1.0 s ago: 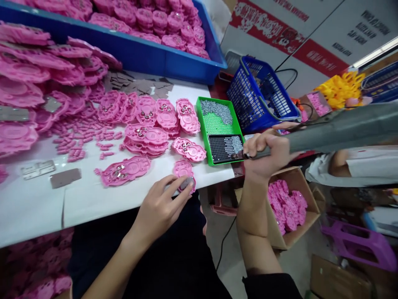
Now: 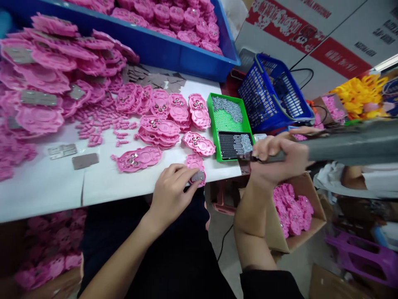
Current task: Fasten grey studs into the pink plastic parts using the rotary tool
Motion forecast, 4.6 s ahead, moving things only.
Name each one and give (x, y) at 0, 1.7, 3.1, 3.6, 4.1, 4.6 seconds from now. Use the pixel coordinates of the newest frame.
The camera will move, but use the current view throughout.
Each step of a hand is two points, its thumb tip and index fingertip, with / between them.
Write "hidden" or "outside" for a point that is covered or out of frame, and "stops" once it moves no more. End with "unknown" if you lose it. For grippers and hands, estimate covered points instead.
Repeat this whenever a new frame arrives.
grey rotary screwdriver: (336, 145) hidden (263, 146) (284, 160) (357, 139) (350, 140)
left hand: (198, 178)/(200, 170) (197, 180)/(199, 171) (195, 177)/(198, 171) (196, 177)/(200, 175) (194, 187)/(204, 177) (199, 181)/(207, 174)

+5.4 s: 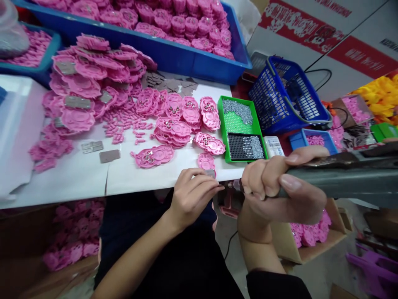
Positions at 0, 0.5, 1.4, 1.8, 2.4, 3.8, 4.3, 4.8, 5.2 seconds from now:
grey rotary screwdriver: (339, 179) (332, 179) (322, 179) (308, 158) (279, 140) (288, 155) (277, 145) (277, 142) (275, 138)
left hand: (219, 186)/(219, 185) (217, 187)/(217, 180) (214, 186)/(217, 184) (217, 185)/(210, 164) (211, 180)/(209, 160) (211, 175)/(210, 169) (208, 175)/(209, 160) stops
right hand: (285, 177)/(301, 170) (282, 177)/(301, 172) (275, 170)/(286, 168) (243, 152)/(253, 150) (219, 143)/(231, 139) (234, 151)/(243, 151) (219, 147)/(230, 142) (217, 146)/(228, 141) (212, 144)/(225, 142)

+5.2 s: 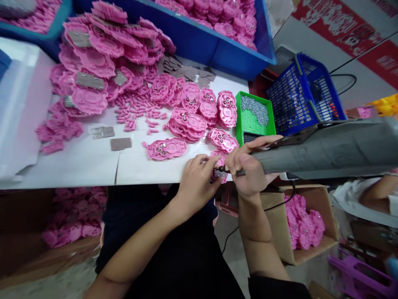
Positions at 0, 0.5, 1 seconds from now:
grey rotary screwdriver: (320, 151) (315, 147) (371, 162)
right hand: (241, 147)/(252, 146) (234, 151)/(247, 145) (285, 149)/(300, 143)

